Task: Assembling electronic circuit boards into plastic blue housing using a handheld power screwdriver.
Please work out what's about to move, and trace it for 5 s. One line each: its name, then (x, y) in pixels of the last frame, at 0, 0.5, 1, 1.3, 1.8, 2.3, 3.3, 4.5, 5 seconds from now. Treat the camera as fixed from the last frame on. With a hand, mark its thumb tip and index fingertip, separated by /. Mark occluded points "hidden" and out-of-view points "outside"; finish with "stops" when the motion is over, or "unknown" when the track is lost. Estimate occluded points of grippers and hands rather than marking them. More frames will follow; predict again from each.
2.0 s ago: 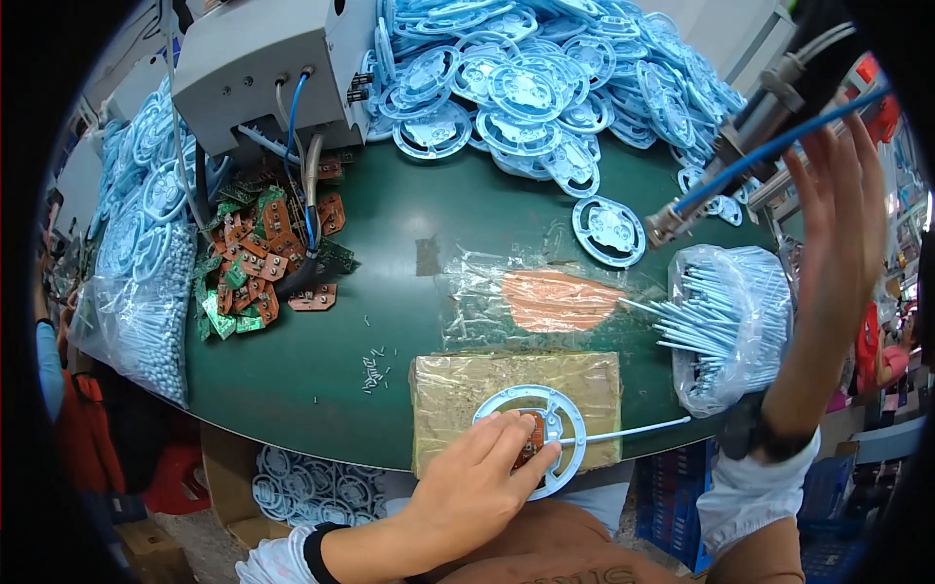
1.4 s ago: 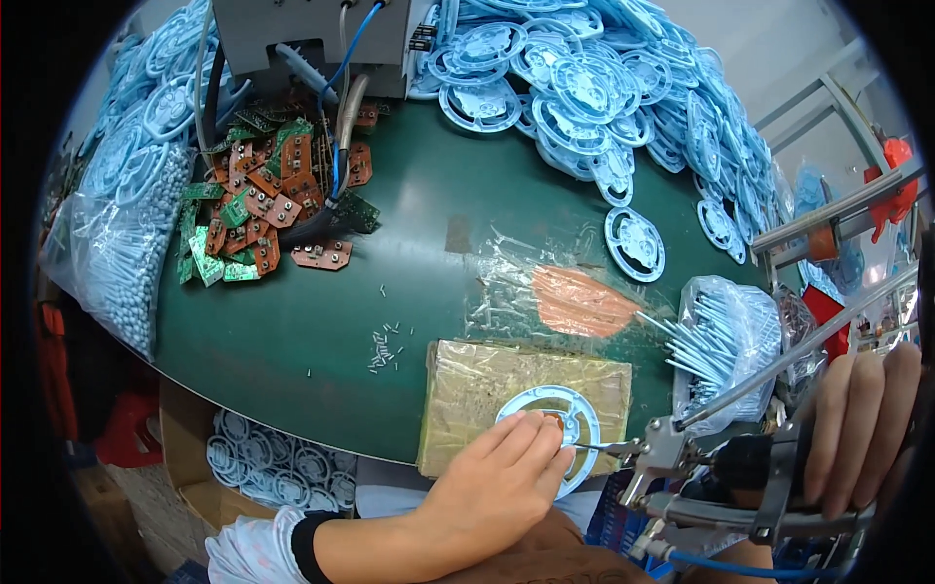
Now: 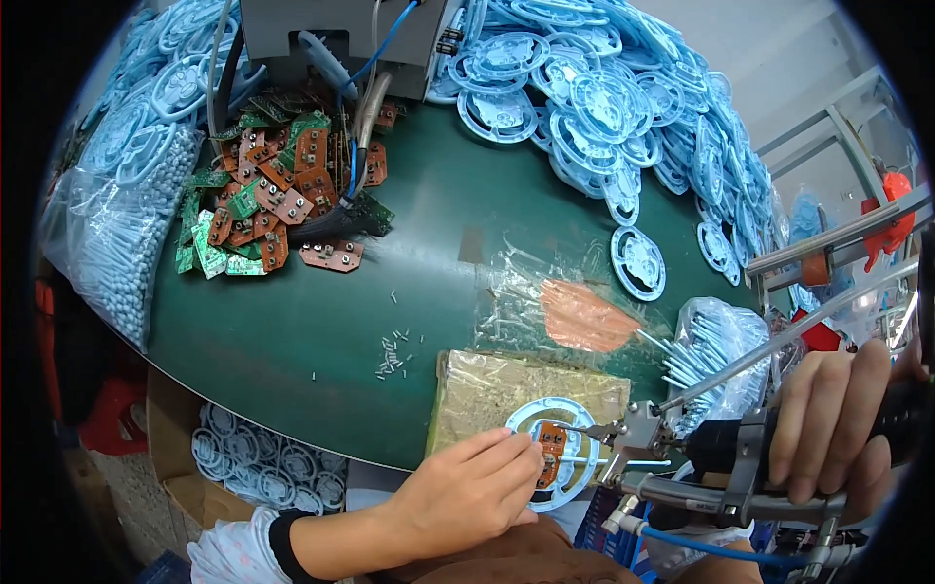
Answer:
black power screwdriver: (745, 450) (741, 481) (734, 513) (792, 531) (719, 520) (829, 442) (857, 122) stops
blue housing with circuit board and stick: (551, 453) (545, 426) (553, 424) (552, 423) (553, 425) (555, 427) (555, 427) (557, 474) (558, 423)
round blue housing cover: (603, 105) (603, 105) (603, 105) (603, 105) (603, 105) (603, 105) (615, 373) (548, 455) (543, 403)
left hand: (531, 516)/(534, 465) (539, 490)/(537, 434) (542, 488)/(542, 434) (538, 487)/(540, 432) (540, 490)/(540, 433) (557, 376)/(548, 319) (581, 451)/(604, 403) (536, 491)/(530, 459) (554, 454)/(569, 357)

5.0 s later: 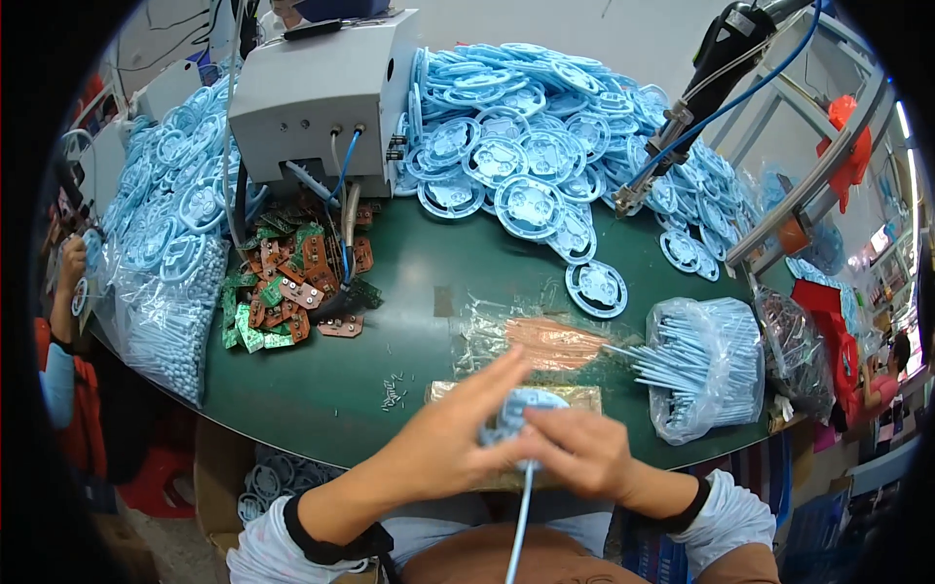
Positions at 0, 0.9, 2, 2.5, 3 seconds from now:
black power screwdriver: (709, 85) (708, 392) hidden (679, 437) (721, 440)
round blue housing cover: (522, 419) (534, 438) (537, 423) stops
left hand: (522, 453)/(520, 372) (513, 488)/(538, 404) (548, 483)/(557, 438) (453, 450)/(467, 440) (512, 460)/(548, 381)
right hand: (542, 447)/(532, 429) (835, 300)/(806, 317) unknown

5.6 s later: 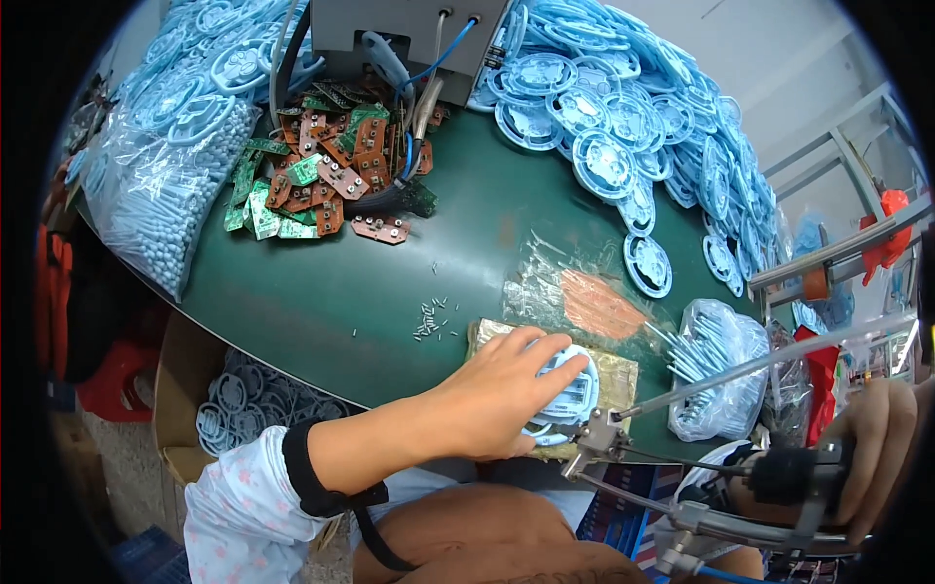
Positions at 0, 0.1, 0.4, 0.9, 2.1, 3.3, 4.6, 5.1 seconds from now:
black power screwdriver: (786, 476) (774, 470) (715, 452) (802, 437) (771, 413) (728, 411) hidden (705, 399)
blue housing with circuit board and stick: (555, 399) (556, 398) (559, 398) (539, 407) (547, 402) (532, 407) (541, 408) (540, 405)
round blue housing cover: (561, 394) (562, 394) (563, 393) (543, 401) (553, 396) (537, 403) stops
left hand: (523, 438)/(582, 358) (522, 439)/(580, 360) (529, 438)/(588, 360) (505, 453)/(577, 402) (544, 443)/(582, 391) (527, 447)/(552, 366) (517, 436)/(524, 323) (520, 436)/(526, 318)

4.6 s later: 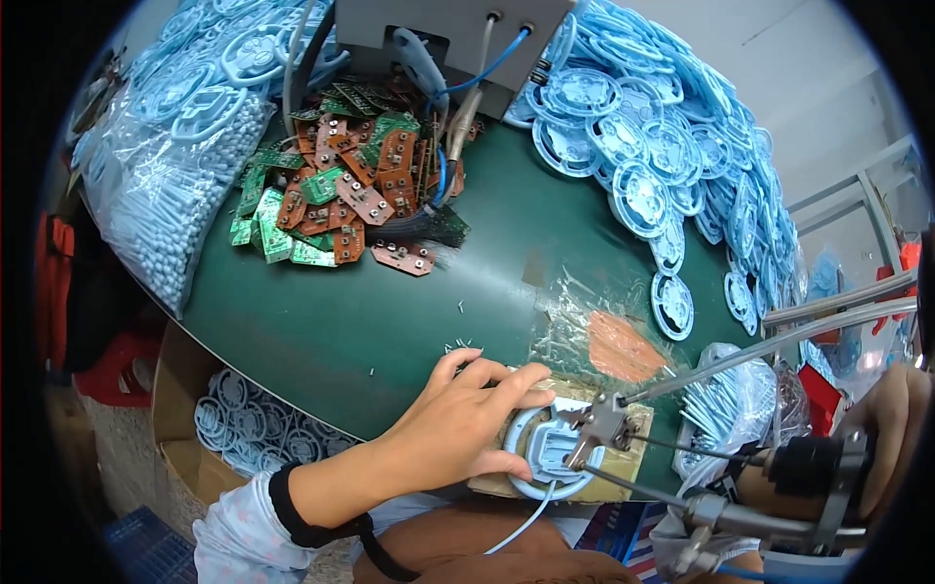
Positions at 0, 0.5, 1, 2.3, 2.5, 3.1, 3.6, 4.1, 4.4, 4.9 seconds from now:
black power screwdriver: hidden (671, 448) (791, 515) (764, 454) (723, 423) (799, 357) (823, 329) (871, 258) stops
brown circuit board: hidden hidden hidden hidden hidden hidden hidden (404, 335) (526, 447) (528, 439)
left hand: (529, 478)/(546, 370) (531, 477)/(548, 365) (553, 460)/(554, 417) (553, 509)/(567, 475) (552, 487)/(559, 466) (540, 498)/(559, 432) (261, 269)/(271, 234) (388, 303)/(389, 278) (524, 440)/(528, 426) (526, 448)/(536, 435)

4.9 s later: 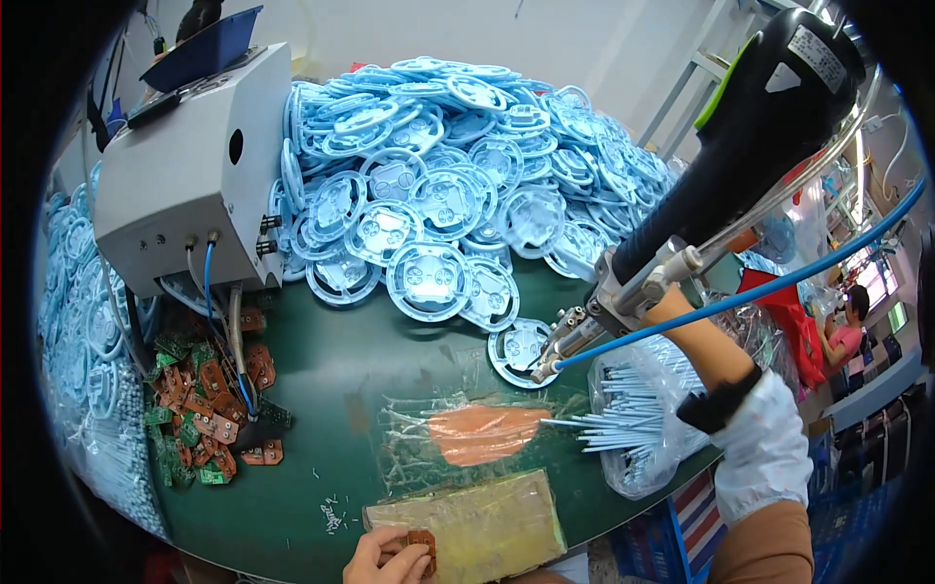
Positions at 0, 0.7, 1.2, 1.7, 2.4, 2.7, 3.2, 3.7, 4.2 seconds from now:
brown circuit board: (419, 552) (405, 554) (388, 565) (408, 566) (469, 578) (472, 578) (484, 549) stops
round blue housing base: hidden (469, 557) (483, 541) (479, 541) (484, 548) stops
thin blue plastic stick: hidden hidden hidden (594, 444) (545, 533) (537, 532) (538, 533) (536, 535) (567, 529)
left hand: (424, 558)/(423, 547) (409, 565)/(409, 556) (385, 570)/(383, 561) (401, 572)/(402, 566) (462, 581)/(472, 569) (468, 582)/(474, 573) (483, 562)/(490, 549) (494, 576)/(493, 548) (497, 577)/(512, 550)
right hand: (601, 301)/(602, 271) (517, 566)/(483, 560) (497, 515)/(493, 479) (606, 447)/(613, 442) (554, 535)/(549, 528) (547, 536)/(545, 530) (545, 538)/(544, 533) (544, 538)/(542, 533) (715, 251)/(704, 189)

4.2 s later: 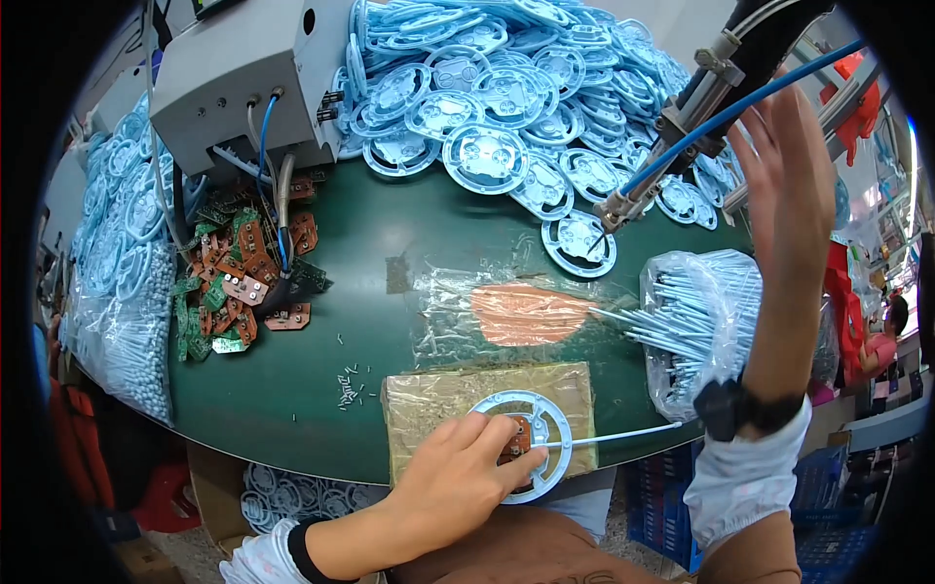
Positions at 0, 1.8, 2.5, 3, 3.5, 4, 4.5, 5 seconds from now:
black power screwdriver: (716, 91) (642, 464) (592, 492) (561, 507) (702, 546) (577, 513) (808, 345) (765, 118)
brown circuit board: (516, 441) (521, 451) (499, 427) (501, 424) (496, 427) (501, 419) (490, 428) (490, 428)
round blue housing base: (519, 445) (527, 450) (505, 426) (506, 423) (500, 426) (505, 420) (491, 429) (491, 429)
thin blue plastic stick: (611, 437) (612, 450) (577, 417) (583, 416) (592, 420) (591, 413) (587, 433) (587, 433)
round blue housing cover: (485, 158) (485, 158) (485, 158) (485, 158) (485, 158) (485, 158) (485, 158) (494, 221)
left hand: (523, 485)/(546, 453) (524, 514)/(514, 465) (514, 491)/(498, 440) (520, 487)/(504, 436) (516, 489)/(498, 436) (522, 486)/(505, 434) (486, 271)/(498, 207) (469, 281)/(461, 236)

